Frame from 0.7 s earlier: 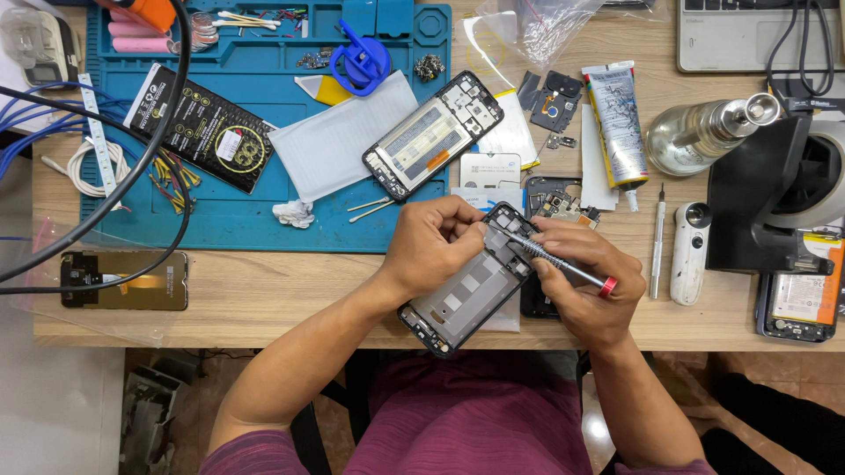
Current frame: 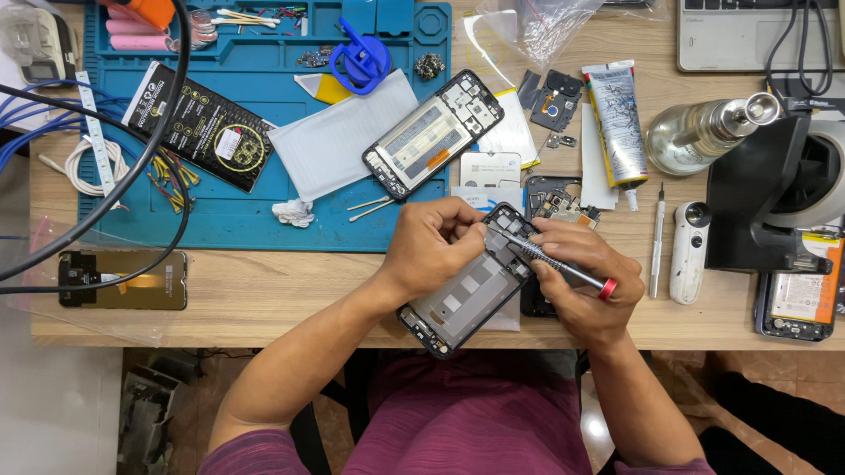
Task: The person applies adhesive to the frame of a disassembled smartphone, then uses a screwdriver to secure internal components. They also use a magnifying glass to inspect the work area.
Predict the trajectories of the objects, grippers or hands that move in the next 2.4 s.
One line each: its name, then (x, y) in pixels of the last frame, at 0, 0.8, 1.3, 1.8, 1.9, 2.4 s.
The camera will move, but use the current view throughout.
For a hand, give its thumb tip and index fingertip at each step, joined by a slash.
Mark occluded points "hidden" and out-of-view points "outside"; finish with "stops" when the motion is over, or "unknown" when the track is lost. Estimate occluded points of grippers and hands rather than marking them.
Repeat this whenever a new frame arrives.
precision screwdriver with red cap: (560, 263) (555, 266) (555, 267) (551, 269) (552, 270) (722, 258)
right hand: (531, 260)/(543, 252) (528, 258)/(540, 252) (526, 260)/(538, 254) (525, 262)/(537, 256) (525, 262)/(537, 257) (692, 250)/(703, 243)

